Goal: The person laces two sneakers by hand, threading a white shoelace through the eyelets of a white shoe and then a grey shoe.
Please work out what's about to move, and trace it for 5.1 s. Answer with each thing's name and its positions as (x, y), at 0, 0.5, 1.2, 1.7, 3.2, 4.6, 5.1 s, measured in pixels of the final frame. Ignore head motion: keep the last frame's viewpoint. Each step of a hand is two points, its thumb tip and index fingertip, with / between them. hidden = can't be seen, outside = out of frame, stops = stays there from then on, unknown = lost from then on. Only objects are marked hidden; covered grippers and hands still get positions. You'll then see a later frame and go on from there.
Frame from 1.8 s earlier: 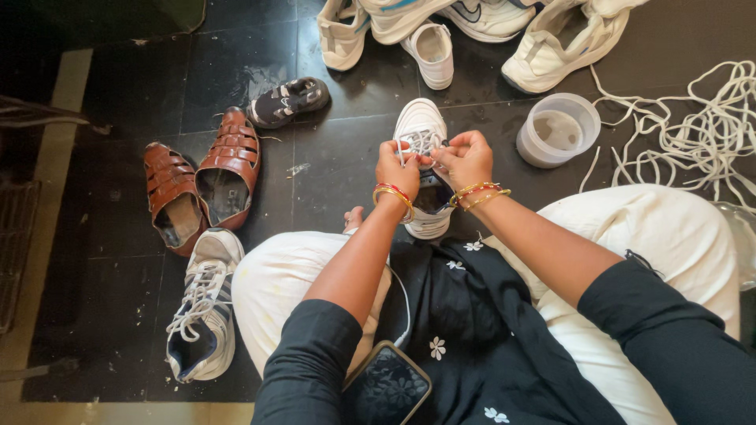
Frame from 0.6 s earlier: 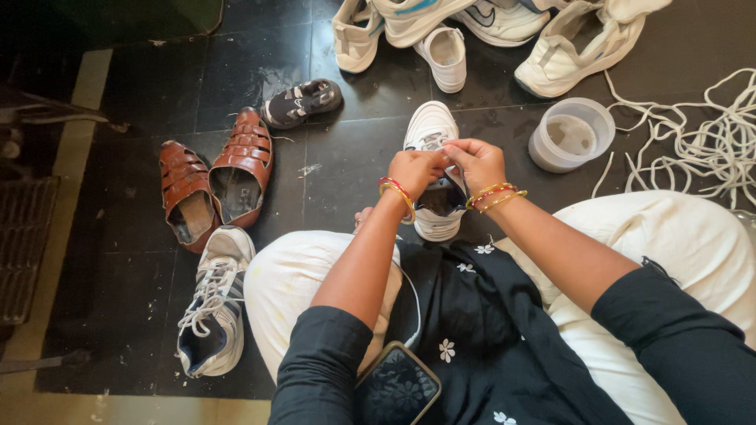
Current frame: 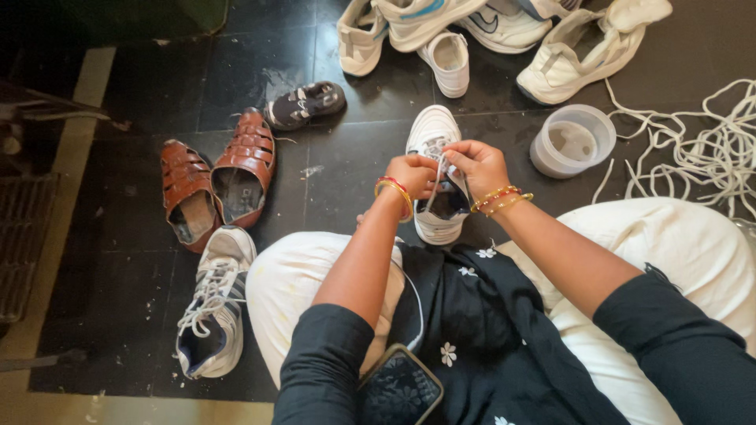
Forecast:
left hand: (433, 171)/(437, 165) (439, 171)/(434, 168) (441, 171)/(437, 165) (440, 169)/(433, 163) (432, 160)/(434, 167) (415, 170)/(408, 158) (419, 171)/(425, 164)
right hand: (449, 153)/(446, 151) (447, 151)/(441, 148) (449, 161)/(441, 155) (447, 156)/(448, 152) (443, 174)/(448, 167) (456, 192)/(462, 180) (465, 172)/(453, 158)

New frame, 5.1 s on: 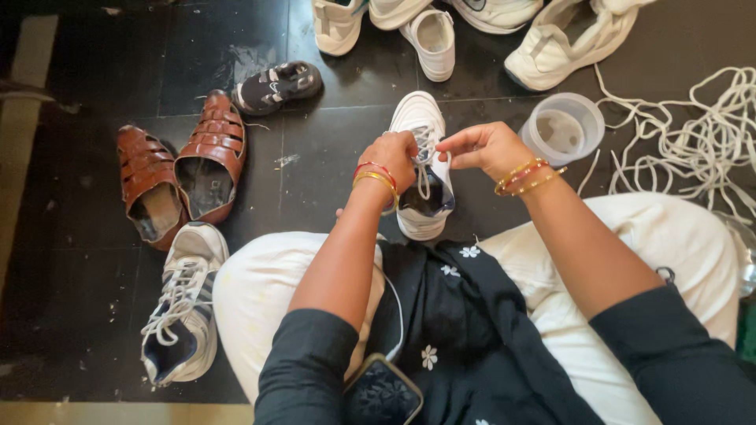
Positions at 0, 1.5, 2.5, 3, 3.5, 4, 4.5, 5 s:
right hand: (454, 164)/(442, 148) (465, 143)/(468, 136) (429, 174)/(438, 174) (430, 170)/(440, 172) (435, 167)/(444, 168) (431, 170)/(440, 165) (430, 169)/(439, 165) (447, 157)/(453, 157)

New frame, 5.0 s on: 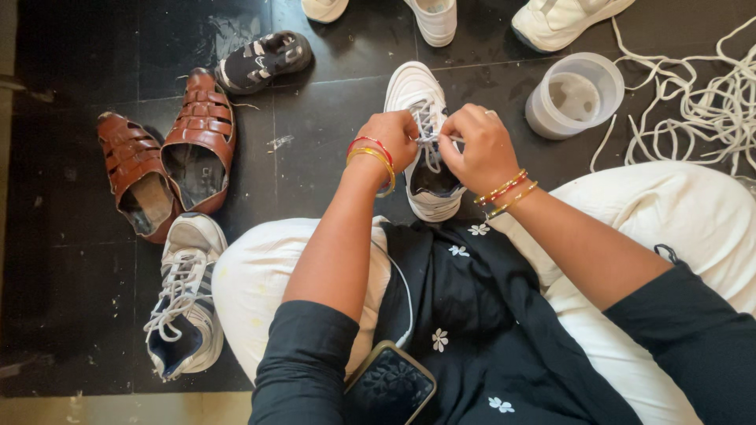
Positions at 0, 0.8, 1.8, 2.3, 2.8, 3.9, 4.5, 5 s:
left hand: (411, 142)/(414, 137) (413, 144)/(413, 145) (410, 149)/(418, 146) (412, 149)/(416, 148) (411, 149)/(414, 147) (429, 150)/(418, 145) (421, 145)/(421, 139) (403, 126)/(396, 113)
right hand: (442, 136)/(449, 137) (424, 150)/(435, 154) (449, 131)/(447, 128) (428, 144)/(425, 144) (437, 120)/(437, 121) (430, 127)/(435, 129) (436, 111)/(427, 107) (460, 99)/(470, 95)

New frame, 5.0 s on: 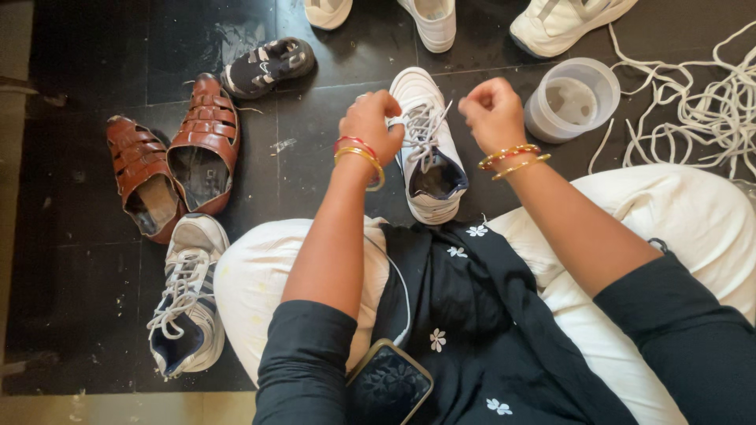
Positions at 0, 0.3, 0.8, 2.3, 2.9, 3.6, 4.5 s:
white sneaker with navy lining: (426, 148) (425, 146) (423, 147) (425, 150) (427, 130) (93, 210) (136, 288)
white shoelace: (423, 130) (429, 128) (429, 134) (422, 135) (103, 301) stops
left hand: (403, 128)/(397, 115) (428, 143)/(417, 140) (412, 145)/(416, 137) (394, 138)/(391, 137) (406, 138)/(405, 136) (45, 254)/(26, 229) (257, 134)/(172, 91)
right hand: (460, 101)/(469, 97) (426, 173)/(440, 166) (433, 166)/(432, 157) (434, 170)/(435, 142) (447, 157)/(463, 167) (495, 135)/(496, 132) (490, 134)/(494, 124)

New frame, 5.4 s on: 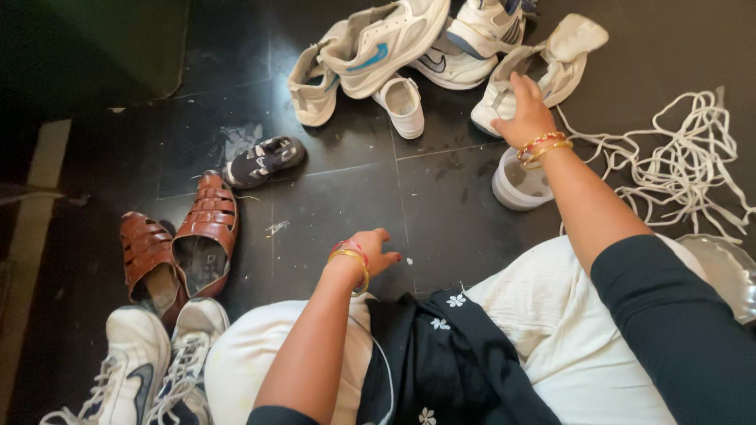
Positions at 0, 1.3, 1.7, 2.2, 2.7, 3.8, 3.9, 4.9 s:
grey sneaker: (529, 87) (404, 233) (407, 236) (409, 244) (416, 243) (422, 238) (421, 236) (421, 230)
clear plastic tub: (522, 181) (522, 181) (522, 181) (522, 181) (522, 181) (522, 181) (522, 181) (500, 149)
left hand: (398, 258)/(384, 236) (378, 217)/(378, 209) (377, 212)/(375, 205) (379, 230)/(376, 225) (417, 257)/(416, 217) (406, 231)/(406, 220) (405, 235)/(404, 224) (408, 238)/(405, 224)
right hand: (495, 125)/(516, 76) (426, 183)/(422, 164) (422, 251)/(409, 229) (417, 265)/(407, 255) (425, 239)/(431, 204) (539, 123)/(539, 124) (598, 92)/(608, 97) (517, 144)/(523, 182)

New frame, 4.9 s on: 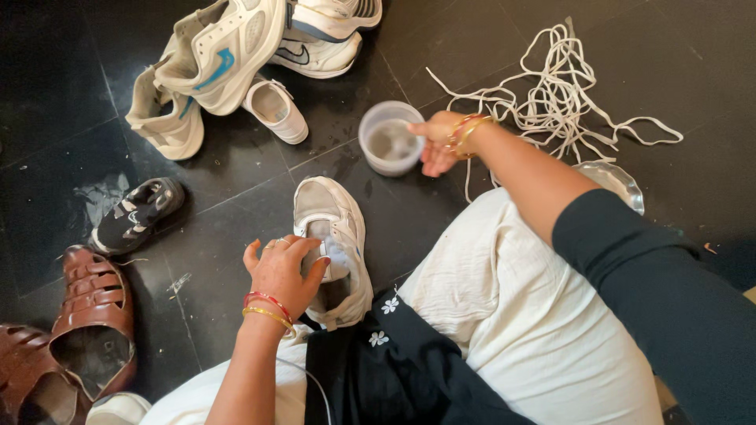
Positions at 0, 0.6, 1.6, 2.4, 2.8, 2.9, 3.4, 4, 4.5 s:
grey sneaker: (333, 251) (336, 253) (327, 283) (327, 283) (327, 283) (327, 283) (327, 283) (327, 283) (328, 267)
clear plastic tub: (392, 138) (359, 110) stops
white shoelace: (499, 104) (480, 103) (272, 223) (379, 324) (411, 285) (402, 281) (384, 324) (388, 193) (435, 234)
left hand: (325, 261)/(318, 246) (325, 260)/(320, 248) outside/(31, 301) (323, 239)/(340, 230) (299, 237)/(310, 239) (310, 240)/(321, 243) (327, 247)/(336, 248) (309, 243)/(304, 243) (348, 245)/(327, 254)
right hand: (409, 125)/(428, 160) (477, 102)/(476, 85) (433, 133)/(440, 125) (378, 232)/(368, 221) (446, 128)/(445, 119) (456, 131)/(455, 112) (365, 227)/(365, 225) (512, 28)/(484, 36) (438, 84)/(439, 82)

